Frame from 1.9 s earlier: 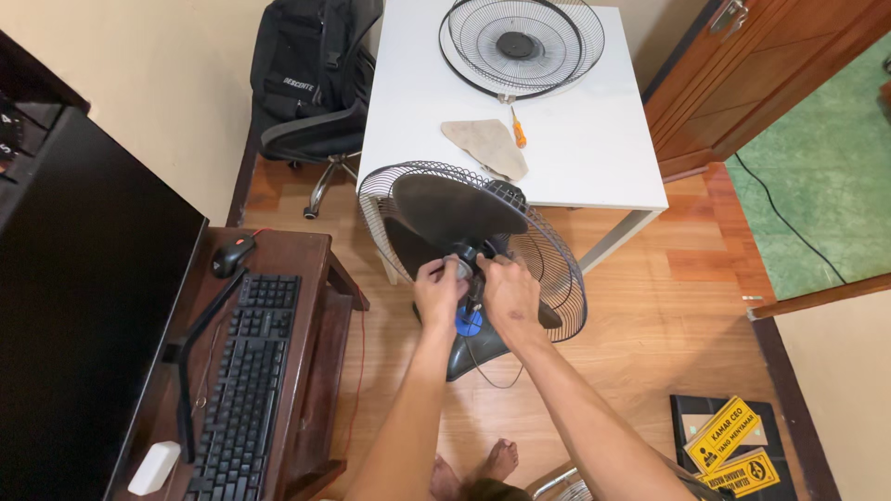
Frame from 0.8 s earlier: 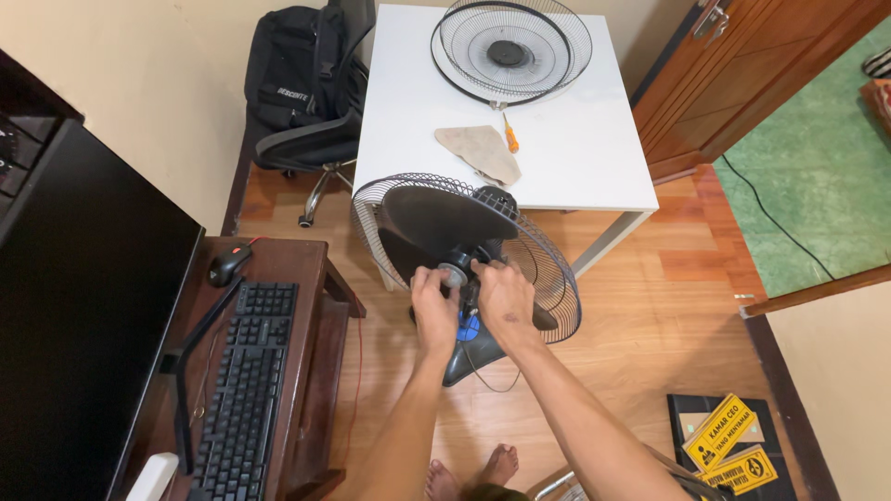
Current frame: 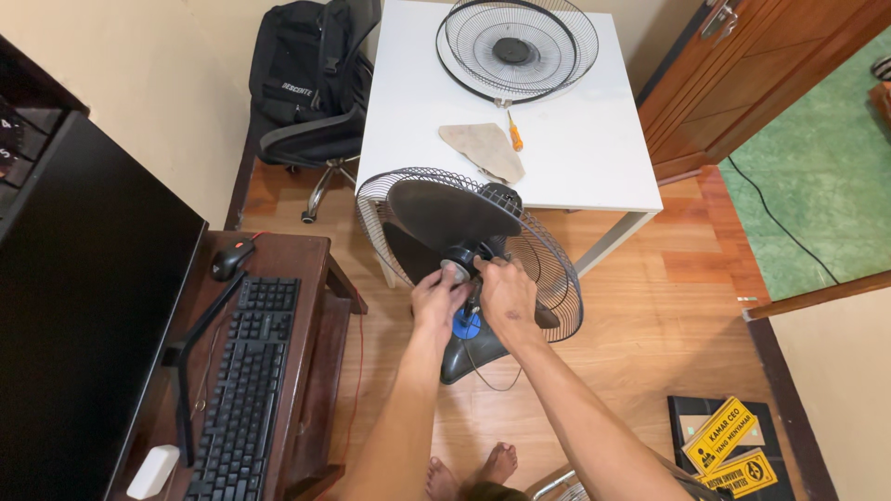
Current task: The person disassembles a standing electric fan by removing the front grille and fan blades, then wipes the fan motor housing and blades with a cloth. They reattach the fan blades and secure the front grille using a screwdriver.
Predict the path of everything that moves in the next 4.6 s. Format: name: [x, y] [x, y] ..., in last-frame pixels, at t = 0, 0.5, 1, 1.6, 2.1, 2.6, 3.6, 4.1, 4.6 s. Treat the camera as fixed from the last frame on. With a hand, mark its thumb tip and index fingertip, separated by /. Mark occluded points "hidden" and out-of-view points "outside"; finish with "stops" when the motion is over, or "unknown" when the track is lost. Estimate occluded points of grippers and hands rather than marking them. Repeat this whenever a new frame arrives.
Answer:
black three-blade fan propeller: [464, 257] [465, 259] [465, 258] [464, 262] [464, 263] [463, 262] [457, 269] [456, 271] [413, 282]
round whitish blade cap nut: [454, 271] [454, 276] [451, 273] [452, 276] [446, 277] [430, 287] hidden hidden hidden
left hand: [450, 267]/[452, 269] [462, 273]/[445, 262] [468, 279]/[444, 267] [443, 254]/[449, 258] [466, 280]/[446, 267] [430, 280]/[426, 268] [444, 229]/[450, 188] [485, 214]/[487, 192] [479, 201]/[479, 180]
right hand: [485, 271]/[478, 260] [491, 280]/[480, 259] [490, 277]/[482, 254] [492, 276]/[482, 256] [489, 277]/[479, 258] [486, 285]/[481, 257] [463, 264]/[471, 269] [463, 275]/[470, 276] [412, 303]/[426, 280]

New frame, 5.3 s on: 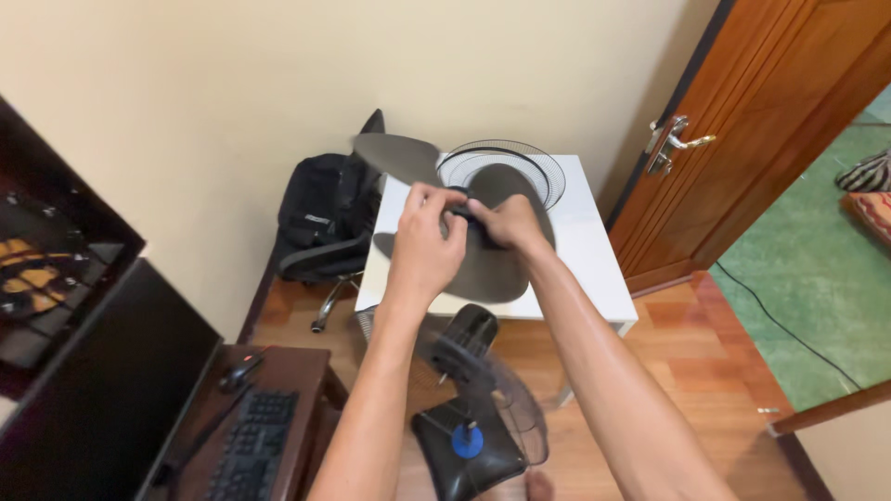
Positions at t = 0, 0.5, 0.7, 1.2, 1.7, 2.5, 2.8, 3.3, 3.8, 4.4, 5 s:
black three-blade fan propeller: [465, 209] [541, 216] [555, 204] [572, 241] [561, 241] stops
round whitish blade cap nut: hidden [499, 229] [511, 233] [530, 255] [534, 258] [519, 233] stops
beige cleaning cloth: [462, 259] [462, 259] [462, 259] [462, 259] [462, 259] [462, 259] [449, 250] [396, 260] [388, 333] [440, 331] [495, 393]
black standing fan with rear grille: [464, 342] [464, 342] [464, 342] [464, 342] [464, 342] [464, 342] [464, 342] [464, 342] [439, 348] [458, 342] [438, 327]
left hand: [454, 213]/[462, 196] [509, 231]/[487, 220] [521, 238]/[506, 236] [531, 257]/[514, 255] [540, 268]/[522, 260] [484, 270]/[477, 268] [458, 246]/[452, 237] [378, 251]/[371, 247] [363, 327]/[385, 321] [412, 330]/[428, 323] [493, 403]/[494, 394]
right hand: [473, 207]/[494, 231] [543, 232]/[546, 229] [555, 226]/[556, 219] [549, 267]/[555, 259] [550, 258]/[540, 265] [466, 301]/[465, 295] [461, 249]/[463, 246] [419, 260]/[407, 256] [380, 360]/[383, 333] [457, 353]/[464, 321] [491, 343]/[493, 318]

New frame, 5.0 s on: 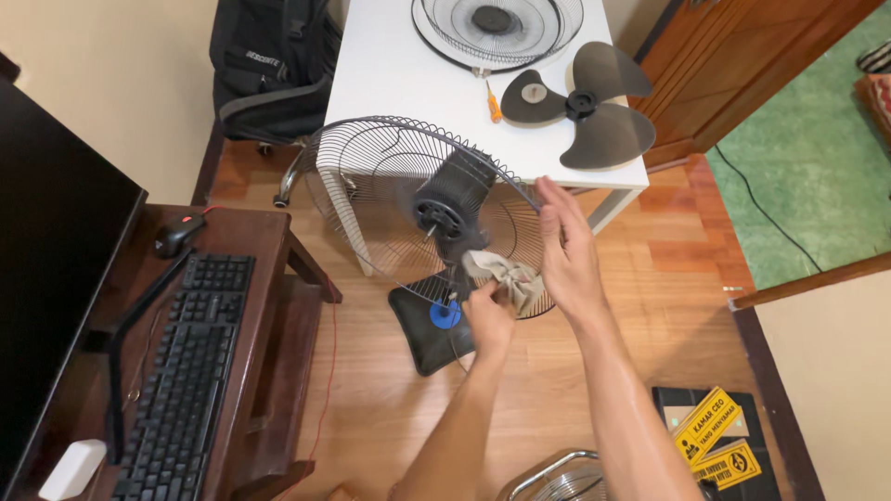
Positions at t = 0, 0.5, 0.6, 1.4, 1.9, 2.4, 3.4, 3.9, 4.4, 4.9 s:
beige cleaning cloth: [504, 277] [473, 278] [467, 273] [363, 178] [409, 208] [395, 263] [464, 287] [511, 256] [592, 243] [512, 242]
black standing fan with rear grille: [454, 195] [456, 201] [456, 201] [467, 209] [473, 209] [477, 200] [449, 195] [462, 199] [480, 216] [473, 207]
left hand: [505, 286]/[506, 278] [480, 292]/[489, 298] [454, 279]/[471, 286] [332, 167]/[334, 153] [345, 193]/[346, 180] [355, 222]/[351, 205] [422, 186]/[395, 182] [441, 177]/[438, 169] [503, 167]/[477, 159] [479, 166]/[437, 163]
right hand: [541, 204]/[537, 177] [478, 304]/[497, 282] [470, 302]/[485, 280] [375, 210]/[350, 187] [397, 238]/[398, 225] [406, 279]/[400, 266] [472, 301]/[475, 289] [511, 303]/[512, 274] [620, 310]/[622, 276] [525, 248]/[506, 240]

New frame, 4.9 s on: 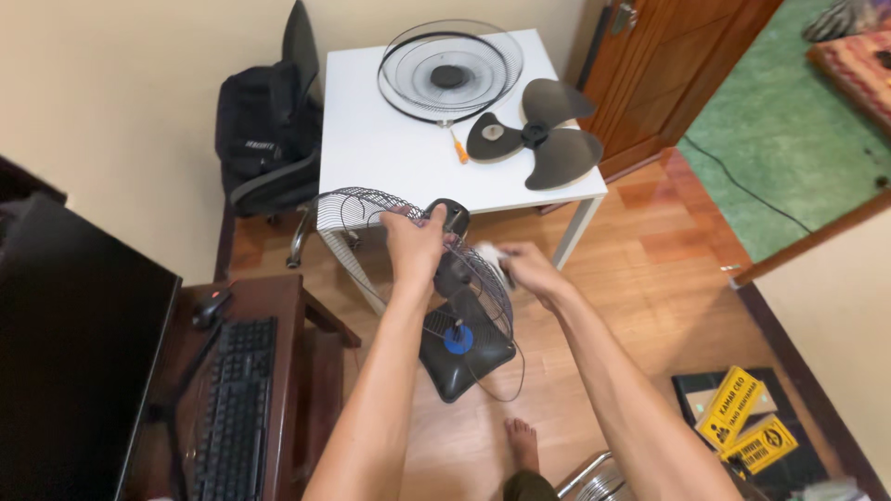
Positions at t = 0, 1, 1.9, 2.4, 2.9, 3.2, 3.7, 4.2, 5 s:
black three-blade fan propeller: [535, 134] [535, 134] [535, 134] [535, 134] [535, 134] [535, 134] [535, 134] [535, 134] [521, 161]
beige cleaning cloth: [491, 257] [368, 193] [470, 273] [460, 287] [469, 283] [409, 204] [398, 201] [385, 197] [535, 157]
black standing fan with rear grille: [441, 237] [427, 244] [425, 232] [418, 224] [423, 236] [422, 251] [432, 252] [434, 266] [420, 253]
left hand: [442, 206]/[412, 210] [390, 196]/[363, 213] [357, 196]/[349, 193] [375, 196]/[326, 174] [391, 215]/[381, 202] [391, 220]/[387, 209] [338, 198]/[331, 186] [355, 207]/[334, 206] [521, 211]/[516, 226]
right hand: [499, 260]/[484, 257] [386, 196]/[363, 189] [469, 271]/[458, 270] [462, 290]/[457, 287] [475, 278]/[473, 274] [434, 224]/[425, 220] [381, 251]/[381, 253] [376, 162]/[364, 176] [544, 171]/[538, 153]

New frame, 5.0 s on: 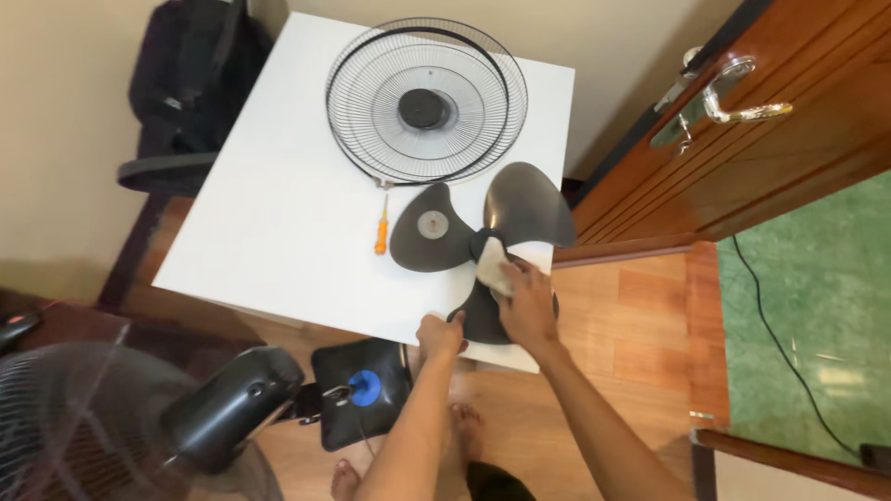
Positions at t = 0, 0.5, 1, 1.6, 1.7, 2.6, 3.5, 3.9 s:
round whitish blade cap nut: [432, 224] [432, 224] [432, 224] [432, 224] [432, 224] [428, 245] [349, 269] [349, 269]
beige cleaning cloth: [494, 267] [502, 279] [519, 257] [509, 198] [542, 179] [458, 216] [400, 267] [387, 265]
left hand: [461, 314]/[450, 330] [457, 320]/[448, 328] [455, 313]/[442, 318] [483, 301]/[507, 261] [484, 302]/[505, 261] [441, 255]/[435, 242] [409, 290]/[409, 285] [408, 295]/[407, 288]
right hand: [499, 292]/[501, 263] [515, 293]/[500, 264] [539, 294]/[531, 263] [532, 227]/[516, 198] [543, 211]/[537, 180] [468, 239]/[460, 222] [430, 283]/[414, 277] [423, 283]/[407, 270]

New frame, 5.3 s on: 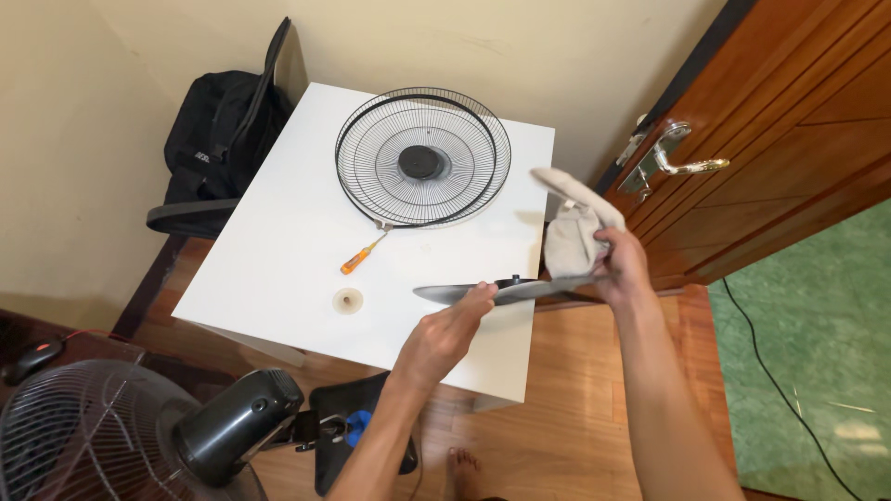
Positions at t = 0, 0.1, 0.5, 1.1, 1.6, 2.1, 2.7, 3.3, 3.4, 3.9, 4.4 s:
black three-blade fan propeller: [512, 289] [509, 289] [492, 295] [489, 292] [440, 291] [439, 293] [452, 313] [457, 307] stops
round whitish blade cap nut: [347, 299] [347, 299] [347, 299] [347, 299] [347, 299] [347, 299] [347, 299] [347, 299] [347, 299] [347, 299] [368, 288]
beige cleaning cloth: [574, 230] [566, 233] [489, 290] [446, 307] [516, 264] [502, 251] [428, 240] [475, 228] [476, 229] [474, 238] [474, 238]
left hand: [474, 310]/[486, 295] [462, 318]/[478, 307] [418, 349]/[418, 335] [426, 363]/[419, 352] [393, 347]/[371, 325] [457, 341]/[446, 290] [469, 364]/[461, 311] [467, 337]/[464, 301] [455, 322]/[451, 294] [368, 339]/[361, 331] [403, 379]/[402, 397]
right hand: [601, 235]/[596, 226] [589, 241]/[584, 227] [504, 295]/[488, 282] [454, 337]/[440, 321] [513, 299]/[515, 285] [499, 278]/[492, 267] [444, 270]/[428, 249] [469, 253]/[463, 235] [466, 252]/[464, 240] [376, 314]/[363, 300] [371, 292]/[367, 280]

